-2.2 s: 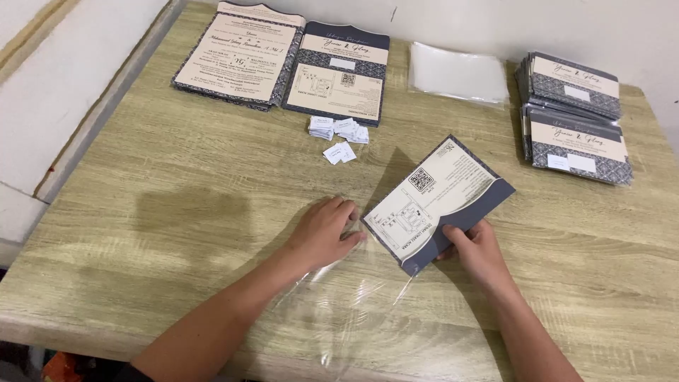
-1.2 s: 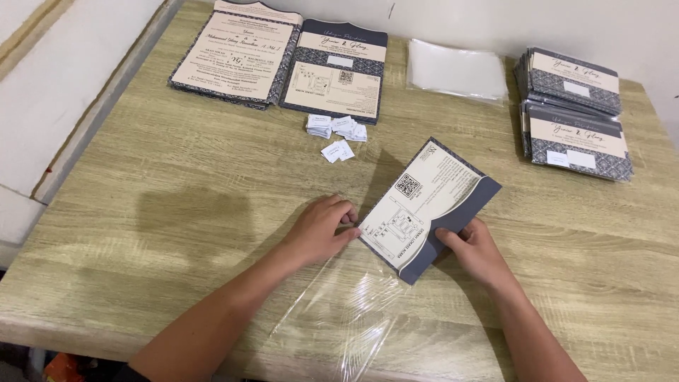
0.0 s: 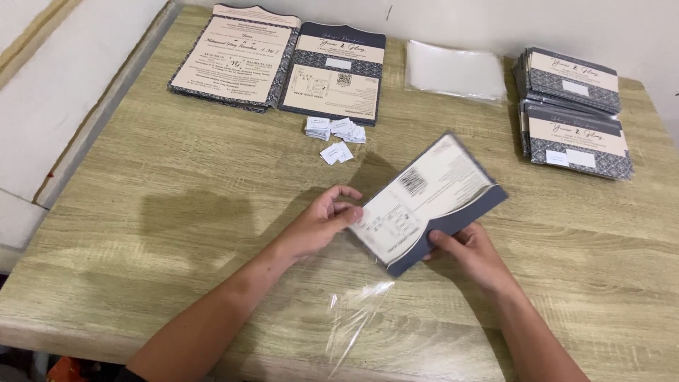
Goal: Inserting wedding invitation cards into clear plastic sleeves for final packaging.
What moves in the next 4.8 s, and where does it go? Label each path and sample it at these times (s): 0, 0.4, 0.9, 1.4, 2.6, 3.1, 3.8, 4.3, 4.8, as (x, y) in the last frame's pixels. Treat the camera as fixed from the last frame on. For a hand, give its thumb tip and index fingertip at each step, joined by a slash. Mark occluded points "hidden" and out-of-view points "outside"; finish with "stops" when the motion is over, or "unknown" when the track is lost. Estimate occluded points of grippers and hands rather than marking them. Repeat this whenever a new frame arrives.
navy and cream invitation card: (428, 204) (425, 205) (411, 218) (420, 219) (393, 245) (388, 268) (437, 187) (400, 193) (400, 190)
clear plastic sleeve: (331, 295) (333, 292) (332, 283) (344, 271) (346, 275) (342, 278) (391, 176) (362, 170) (375, 169)
left hand: (360, 216)/(361, 200) (370, 227)/(367, 228) (370, 226)/(371, 223) (372, 231)/(372, 230) (371, 238)/(374, 234) (370, 249)/(373, 241) (371, 227)/(348, 242) (371, 214)/(376, 195) (371, 234)/(377, 218)
right hand: (430, 234)/(425, 229) (427, 246)/(420, 239) (420, 235)/(422, 233) (433, 232)/(436, 225) (422, 252)/(422, 250) (421, 271)/(412, 266) (455, 216)/(463, 202) (411, 241)/(415, 234) (404, 258)/(407, 244)

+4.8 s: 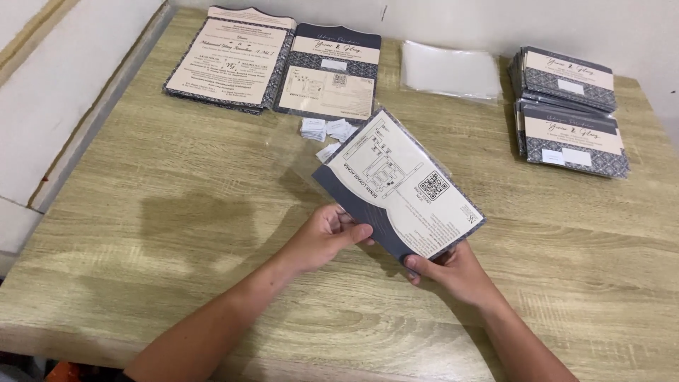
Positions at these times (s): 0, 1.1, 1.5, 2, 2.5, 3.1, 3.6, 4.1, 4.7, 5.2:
navy and cream invitation card: (397, 191) (383, 191) (385, 189) (398, 182) (392, 187) (384, 193) (388, 190) (380, 190) (380, 201) (384, 193)
clear plastic sleeve: (371, 170) (362, 168) (367, 167) (383, 154) (385, 167) (377, 175) (380, 162) (373, 173) (373, 190) (380, 182)
left hand: (368, 236)/(374, 219) (370, 239)/(374, 221) (372, 238)/(374, 214) (383, 250)/(384, 231) (390, 249)/(390, 233) (382, 236)/(383, 232) (373, 237)/(378, 222) (375, 234)/(378, 222) (372, 239)/(380, 217) (376, 240)/(385, 214)
right hand: (401, 259)/(404, 245) (401, 255)/(402, 255) (404, 252)/(406, 253) (406, 250)/(410, 251) (411, 252)/(408, 251) (404, 260)/(398, 251) (399, 265)/(390, 255) (404, 256)/(397, 236) (431, 253)/(421, 243) (418, 247)/(411, 252)

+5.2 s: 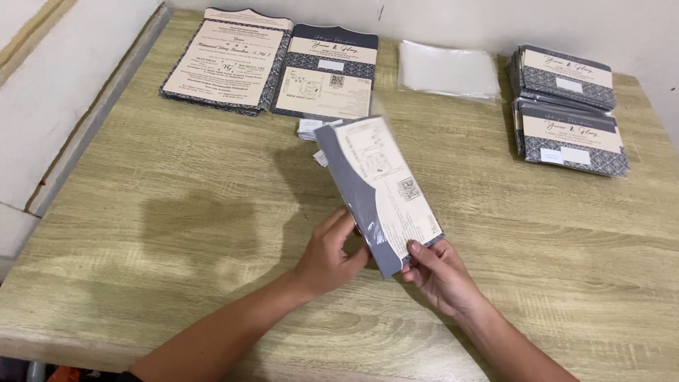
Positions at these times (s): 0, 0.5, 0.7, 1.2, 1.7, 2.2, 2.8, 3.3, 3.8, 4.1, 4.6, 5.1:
navy and cream invitation card: (380, 193) (381, 186) (367, 200) (380, 198) (395, 199) (400, 198) (398, 196) (397, 197) (400, 197) (402, 200) (369, 219) (276, 259)
clear plastic sleeve: (376, 183) (379, 181) (365, 198) (380, 197) (395, 199) (400, 199) (398, 197) (397, 198) (400, 198) (402, 201) (369, 219) (276, 259)
left hand: (372, 240)/(380, 215) (387, 254)/(389, 241) (386, 259)/(387, 253) (359, 248)/(371, 231) (368, 240)/(373, 230) (385, 246)/(385, 235) (371, 241)/(375, 237) (370, 244)/(374, 244) (368, 226)/(374, 225) (374, 243)/(384, 238) (340, 213)/(330, 211) (283, 226)/(270, 199)
right hand: (415, 247)/(408, 252) (420, 233)/(415, 241) (421, 232)/(419, 243) (405, 262)/(424, 207) (412, 243)/(427, 222) (415, 239)/(428, 224) (402, 239)/(421, 224) (402, 240)/(421, 224) (414, 238)/(429, 226) (432, 235)/(434, 227) (458, 204)/(410, 268) (378, 223)/(373, 214)

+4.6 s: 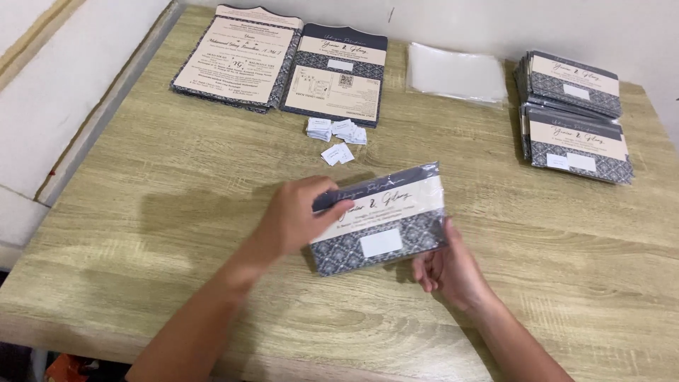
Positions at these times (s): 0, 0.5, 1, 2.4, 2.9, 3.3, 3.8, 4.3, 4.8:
navy and cream invitation card: (378, 219) (283, 256) (285, 247) (303, 241) (312, 239) (313, 239) (320, 241) (332, 232) (333, 236)
clear plastic sleeve: (378, 219) (283, 256) (285, 247) (304, 241) (313, 239) (314, 239) (321, 241) (333, 232) (334, 236)
small white paper label: (332, 155) (332, 155) (328, 157) (369, 235) (362, 244) (344, 247) stops
left hand: (349, 212)/(339, 210) (291, 222)/(279, 196) (326, 247)/(319, 217) (352, 231)/(335, 229) (357, 223)/(341, 223) (357, 222)/(343, 223) (364, 229)/(352, 229) (376, 249)/(371, 221) (378, 260)/(361, 200)
right hand: (467, 207)/(416, 269) (385, 223)/(380, 214) (332, 158)/(328, 151) (381, 233)/(373, 223) (368, 249)/(362, 234) (389, 235)/(367, 240) (372, 235)/(370, 254) (385, 228)/(383, 224) (389, 231)/(375, 229)

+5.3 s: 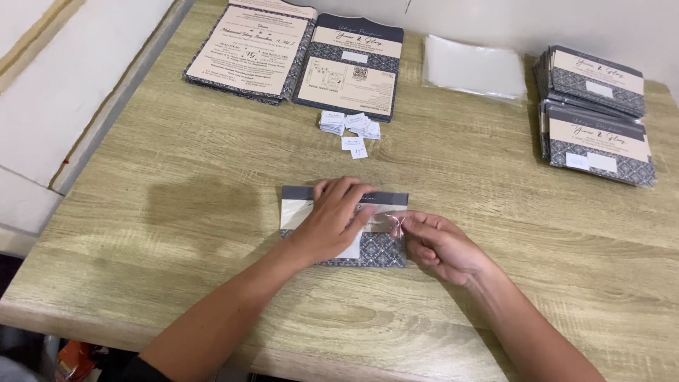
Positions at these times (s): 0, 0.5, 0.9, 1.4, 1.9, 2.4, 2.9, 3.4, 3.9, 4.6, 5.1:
navy and cream invitation card: (344, 227) (341, 230) (345, 236) (349, 238) (351, 239) (344, 238) (346, 240) (345, 236) (331, 231) (335, 228) (337, 223)
clear plastic sleeve: (345, 227) (342, 230) (346, 236) (350, 238) (352, 239) (345, 238) (347, 240) (347, 236) (333, 231) (337, 228) (339, 223)
small white paper label: (351, 244) (354, 252) (357, 253) (362, 254) (363, 253) (357, 255) (358, 255) (357, 251) (342, 248) (344, 245) (342, 241)
left hand: (375, 209)/(375, 190) (374, 212)/(379, 195) (371, 212)/(376, 194) (371, 214)/(376, 196) (370, 214)/(376, 195) (364, 216)/(372, 194) (367, 218)/(373, 195) (362, 213)/(367, 190) (358, 198)/(357, 184) (359, 202)/(360, 186) (351, 192)/(351, 181)
right hand: (409, 222)/(395, 221) (400, 227)/(396, 231) (404, 223)/(400, 226) (407, 216)/(403, 218) (413, 213)/(410, 213) (410, 213)/(402, 217) (406, 213)/(400, 215) (420, 209)/(413, 211) (393, 234)/(398, 200) (412, 218)/(419, 194) (400, 230)/(403, 200)

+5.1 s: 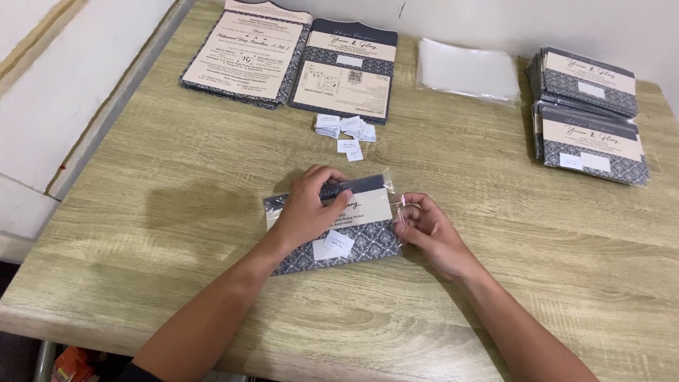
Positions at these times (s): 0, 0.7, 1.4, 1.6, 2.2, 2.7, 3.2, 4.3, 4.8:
navy and cream invitation card: (333, 225) (337, 224) (332, 221) (337, 224) (331, 218) (333, 222) (337, 219) (349, 216) (392, 219)
clear plastic sleeve: (335, 225) (339, 224) (336, 221) (339, 224) (334, 218) (336, 222) (340, 218) (353, 214) (395, 219)
small white paper label: (338, 243) (343, 242) (334, 243) (339, 246) (331, 241) (330, 246) (338, 241) (349, 234) hidden
left hand: (347, 194)/(347, 183) (348, 194)/(347, 184) (344, 188)/(343, 179) (348, 192)/(347, 180) (340, 187)/(338, 176) (343, 193)/(341, 182) (341, 189)/(340, 179) (350, 185)/(346, 178) (359, 206)/(359, 197)
right hand: (395, 231)/(398, 201) (397, 222)/(401, 208) (402, 223)/(401, 210) (404, 221)/(407, 209) (417, 220)/(403, 221) (403, 238)/(404, 234) (412, 223)/(410, 221) (403, 229)/(402, 209) (454, 224)/(466, 230)

